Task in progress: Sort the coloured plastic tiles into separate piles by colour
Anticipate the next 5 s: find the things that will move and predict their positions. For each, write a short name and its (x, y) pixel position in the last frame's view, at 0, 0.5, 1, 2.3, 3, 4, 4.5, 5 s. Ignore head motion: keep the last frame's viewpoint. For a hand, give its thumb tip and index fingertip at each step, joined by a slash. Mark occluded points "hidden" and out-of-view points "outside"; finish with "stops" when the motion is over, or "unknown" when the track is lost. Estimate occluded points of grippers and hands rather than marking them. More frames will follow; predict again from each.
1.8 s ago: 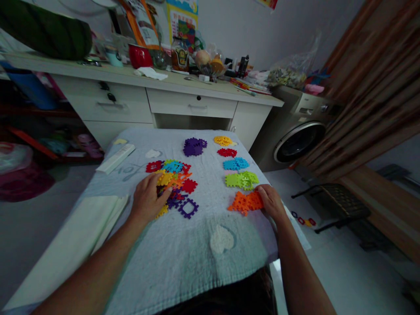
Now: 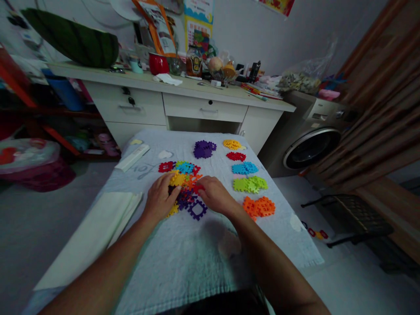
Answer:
yellow plastic tile: hidden hidden hidden (183, 179) (183, 179) (217, 152) (228, 148) (236, 144)
right hand: (199, 190)/(194, 186) (185, 190)/(183, 182) (194, 183)/(192, 181) unknown

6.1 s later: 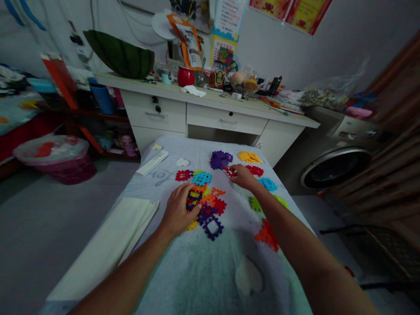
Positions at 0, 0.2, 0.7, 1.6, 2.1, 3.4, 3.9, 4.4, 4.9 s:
red plastic tile: (230, 171) (248, 167) (259, 169) hidden hidden hidden hidden hidden hidden
blue plastic tile: (201, 178) (201, 178) (201, 178) (200, 179) (235, 179) (257, 185) (257, 185) hidden hidden
blue plastic tile: hidden hidden hidden hidden (205, 178) (205, 178) (207, 177) (228, 184) (235, 183)
right hand: (232, 179)/(229, 171) (248, 171)/(247, 165) (260, 173)/(258, 169) (198, 186)/(198, 176) (235, 184)/(232, 174) (212, 185)/(209, 174) (212, 180)/(208, 177) (232, 184)/(231, 179) (238, 187)/(234, 178)

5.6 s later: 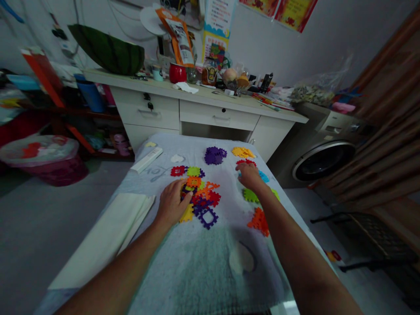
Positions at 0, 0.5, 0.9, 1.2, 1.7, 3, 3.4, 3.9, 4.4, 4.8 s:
green plastic tile: (194, 171) (193, 171) (194, 173) (193, 174) (209, 170) (267, 193) (258, 193) hidden hidden hidden
red plastic tile: (215, 199) (215, 199) (215, 199) (215, 199) (215, 199) (215, 199) (215, 199) (214, 196) (216, 195) (224, 189)
left hand: (190, 192)/(188, 182) (188, 193)/(187, 181) (189, 192)/(187, 182) (198, 204)/(191, 183) (198, 219)/(194, 188) (197, 215)/(191, 185) (201, 220)/(193, 189) (200, 215)/(193, 188) stops
right hand: (241, 177)/(235, 171) (202, 175)/(194, 167) (203, 176)/(198, 174) (201, 177)/(194, 173) (213, 169)/(212, 170) (269, 199)/(263, 186) (259, 195)/(254, 183) (217, 204)/(208, 195) (221, 201)/(217, 203) (230, 187)/(227, 189)

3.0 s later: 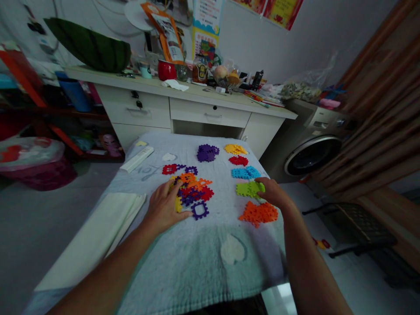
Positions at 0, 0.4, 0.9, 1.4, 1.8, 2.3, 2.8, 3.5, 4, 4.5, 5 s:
green plastic tile: (258, 187) (249, 187) hidden hidden hidden hidden hidden hidden hidden hidden hidden
red plastic tile: (207, 194) (207, 194) (206, 193) (209, 192) (216, 185) (237, 159) (236, 161) hidden hidden hidden hidden
purple plastic tile: hidden hidden hidden hidden (196, 193) (196, 193) (196, 193) (198, 193) (207, 159) (213, 154) (212, 154)
left hand: (189, 211)/(183, 182) (193, 216)/(185, 186) (193, 211)/(185, 185) (194, 213)/(186, 186) (195, 212)/(187, 185) (194, 205)/(187, 183) (188, 195)/(185, 180) (183, 199)/(182, 182) stops
right hand: (260, 193)/(255, 181) (249, 189)/(245, 178) (209, 199)/(200, 192) (212, 197)/(209, 199) (221, 183)/(218, 185) (241, 157)/(241, 155) (239, 158)/(238, 154) (206, 192)/(198, 190) (207, 164)/(203, 165) (218, 157)/(215, 159) (217, 160)/(217, 156)

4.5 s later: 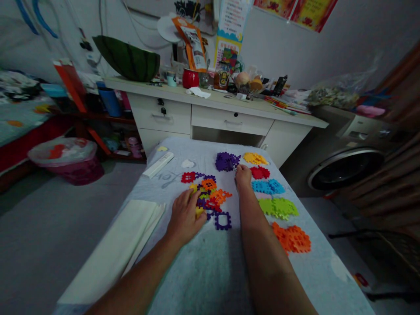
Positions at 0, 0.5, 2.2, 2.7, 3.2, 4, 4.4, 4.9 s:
purple plastic tile: (209, 179) (209, 179) (227, 164) (234, 163) (231, 163) hidden hidden hidden
orange plastic tile: (209, 185) (209, 185) (209, 185) (209, 185) (209, 185) (216, 180) (230, 172) (276, 213)
right hand: (238, 167)/(234, 169) (237, 170)/(236, 166) (229, 167)/(229, 165) (238, 168)/(237, 165) (232, 168)/(230, 165) (218, 178)/(216, 182) (233, 170)/(230, 169) (276, 210)/(273, 207)

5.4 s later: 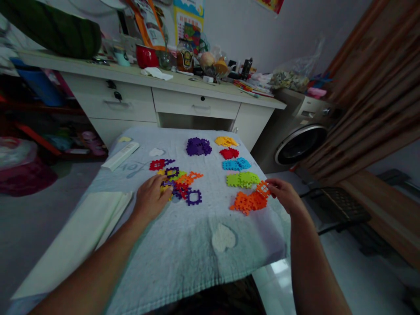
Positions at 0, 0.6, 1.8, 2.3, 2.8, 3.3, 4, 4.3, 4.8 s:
orange plastic tile: (264, 189) (261, 197) hidden hidden hidden hidden hidden hidden hidden
orange plastic tile: (186, 179) (186, 179) (216, 178) (257, 194) (264, 198) hidden hidden hidden hidden
orange plastic tile: (195, 175) (195, 175) (221, 183) (226, 180) (226, 180) (226, 180) (248, 184) (256, 199) hidden
left hand: (170, 186)/(168, 178) (170, 186)/(167, 179) (171, 186)/(169, 178) (172, 186)/(169, 179) (172, 186)/(169, 179) (172, 186)/(169, 179) (172, 187)/(169, 179) (172, 187)/(169, 180) (174, 200)/(172, 179)
right hand: (267, 186)/(265, 184) (267, 191)/(265, 189) (227, 181)/(224, 184) (263, 193)/(260, 194) (270, 196)/(268, 198) (233, 185)/(227, 174) (246, 192)/(242, 178) (253, 208)/(249, 193) (236, 206)/(232, 192)

